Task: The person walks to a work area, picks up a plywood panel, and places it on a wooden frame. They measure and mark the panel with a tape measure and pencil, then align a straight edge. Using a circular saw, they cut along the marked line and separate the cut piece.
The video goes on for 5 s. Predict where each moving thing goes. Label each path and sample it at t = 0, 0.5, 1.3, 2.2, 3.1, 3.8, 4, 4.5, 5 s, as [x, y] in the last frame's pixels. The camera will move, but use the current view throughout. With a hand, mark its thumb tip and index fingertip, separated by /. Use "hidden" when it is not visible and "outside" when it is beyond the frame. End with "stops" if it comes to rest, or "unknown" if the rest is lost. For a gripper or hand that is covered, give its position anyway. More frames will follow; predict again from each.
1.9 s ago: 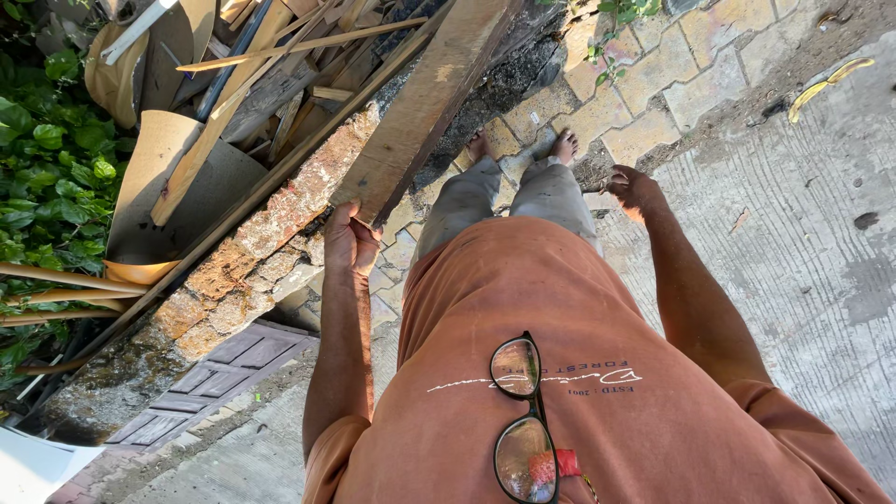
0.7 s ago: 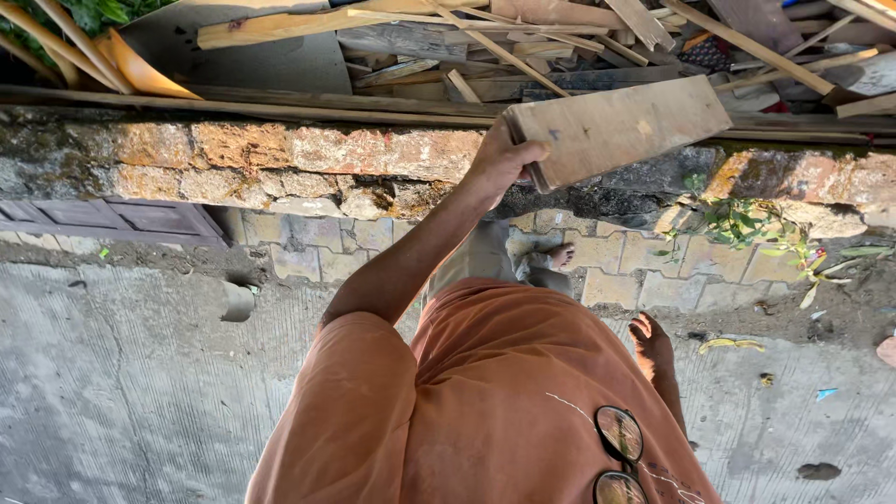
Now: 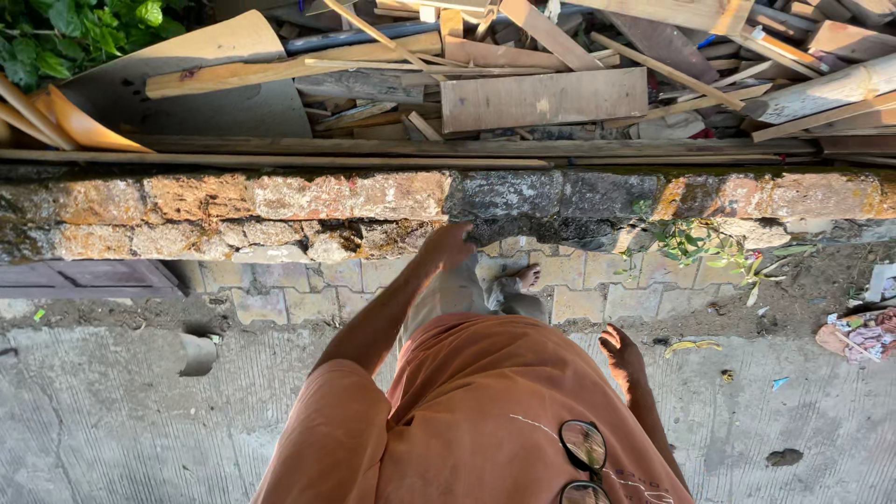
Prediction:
left hand: [478, 246]/[476, 228] [462, 231]/[458, 206] [539, 225]/[539, 199] [561, 212]/[549, 177] [805, 181]/[814, 141] [793, 196]/[810, 156] [814, 191]/[834, 153] [788, 190]/[810, 148] [793, 425]/[807, 408]
right hand: [595, 332]/[605, 315] [585, 321]/[596, 305] [610, 347]/[620, 334] [661, 404]/[664, 393] [776, 396]/[773, 389] [806, 395]/[806, 388] [798, 402]/[797, 398] [678, 439]/[671, 438] outside

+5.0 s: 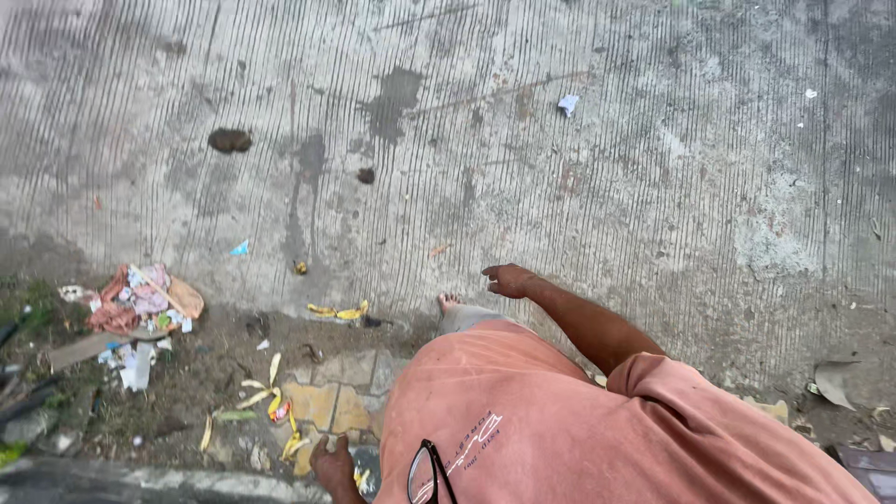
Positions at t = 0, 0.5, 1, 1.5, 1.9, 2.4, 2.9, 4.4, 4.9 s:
left hand: [344, 418]/[319, 422] [355, 305]/[333, 300] [335, 65]/[322, 56] [393, 39]/[382, 37] outside outside outside outside outside
right hand: [481, 288]/[473, 266] [536, 218]/[538, 206] [511, 96]/[518, 92] [543, 69]/[551, 68] outside outside outside outside outside

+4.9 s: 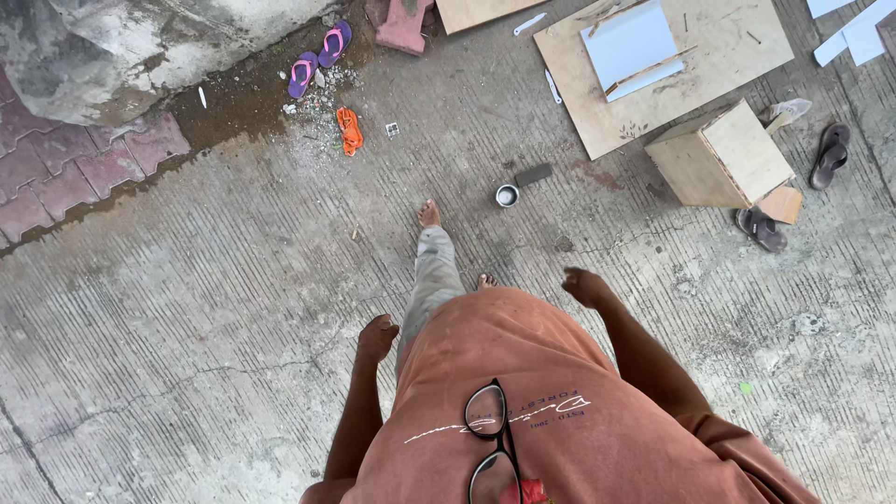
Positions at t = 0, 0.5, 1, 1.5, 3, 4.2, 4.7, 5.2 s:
left hand: [408, 313]/[394, 299] [343, 162]/[333, 151] [375, 85]/[365, 85] outside outside outside outside outside
right hand: [548, 277]/[553, 257] [526, 164]/[536, 151] [531, 105]/[542, 98] [545, 18]/[554, 17] outside outside [594, 31]/[603, 35] [595, 34]/[603, 36]

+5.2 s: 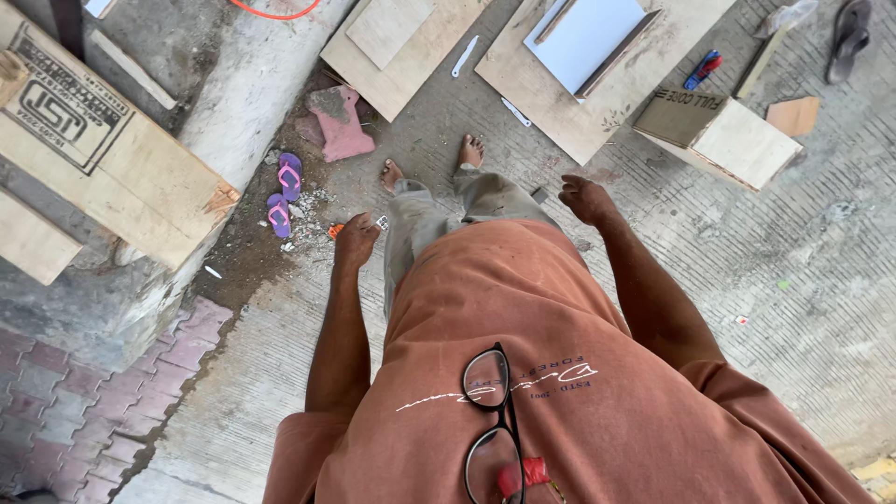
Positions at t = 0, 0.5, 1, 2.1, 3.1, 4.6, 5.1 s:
plywood panel printed FULL PANEL: [406, 45] [406, 45] [406, 45] [406, 45] [406, 45] [445, 174] [424, 250]
left hand: [389, 212]/[372, 196] [396, 223]/[380, 206] [392, 213]/[375, 196] [397, 228]/[380, 210] [417, 246]/[408, 236] [431, 231]/[419, 231] [414, 317]/[406, 312]
right hand: [551, 190]/[557, 167] [550, 185]/[556, 164] [552, 188]/[556, 169] [550, 192]/[553, 172] [509, 261]/[530, 237] [474, 189]/[487, 155] [413, 265]/[433, 212]

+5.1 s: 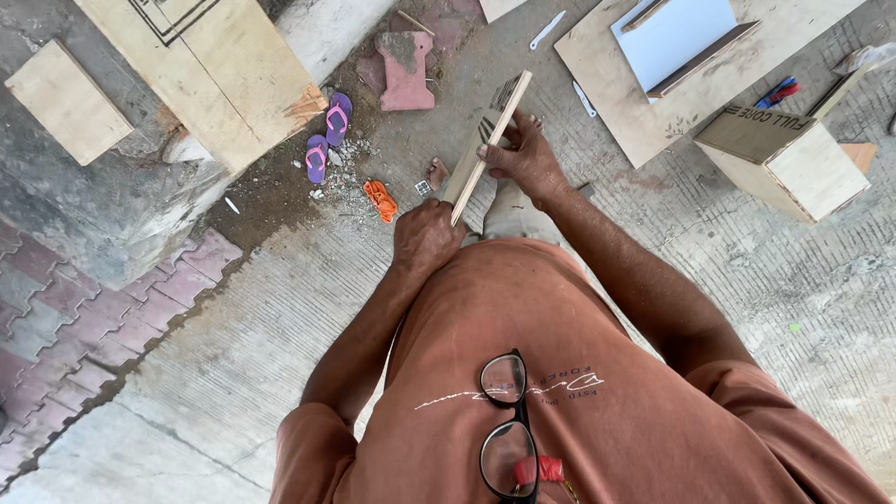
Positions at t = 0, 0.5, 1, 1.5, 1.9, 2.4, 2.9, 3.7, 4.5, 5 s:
plywood panel printed FULL PANEL: [486, 147] [452, 170] [465, 198] [504, 98] [512, 100] [503, 107] [493, 101] [469, 83] [241, 50] [249, 75]
left hand: [457, 224]/[446, 219] [431, 229]/[437, 227] [457, 220]/[459, 220] [453, 238]/[450, 180] [462, 245]/[451, 186] [462, 250]/[448, 189] [453, 251]/[440, 187] [449, 238]/[432, 178] [427, 169]/[404, 133] [391, 193]/[346, 163]
right hand: [478, 150]/[506, 105] [467, 161]/[469, 140] [506, 163]/[490, 159] [543, 193]/[549, 166] [554, 210]/[560, 183] [548, 211]/[555, 182] [537, 212]/[548, 181] [532, 204]/[532, 179] [285, 194]/[213, 102] [307, 223]/[238, 160]

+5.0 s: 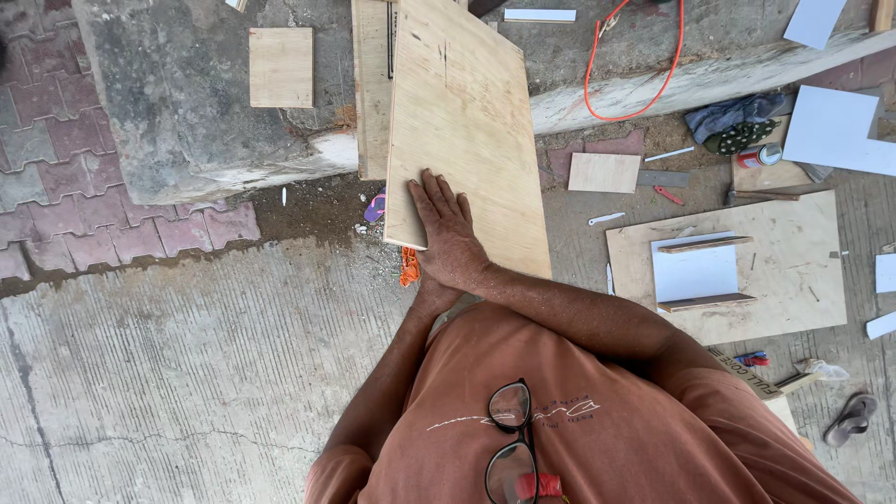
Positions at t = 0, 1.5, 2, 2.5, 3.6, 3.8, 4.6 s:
plywood panel printed FULL PANEL: [465, 140] [448, 165] [383, 154] [368, 154] [542, 193] [509, 163] [414, 104]
wooden batten frame: hidden hidden hidden hidden [384, 22] [368, 9] [298, 18]
left hand: [481, 262]/[461, 224] [460, 259]/[433, 248] [356, 214]/[332, 200] [343, 204]/[323, 191] [404, 79]/[405, 21] [398, 59]/[381, 11] [344, 116]/[360, 140]
right hand: [417, 247]/[413, 180] [528, 245]/[549, 216] [540, 259]/[548, 228] [552, 280]/[563, 255] [618, 205]/[609, 215] [592, 171]/[589, 182] [490, 87]/[488, 109]

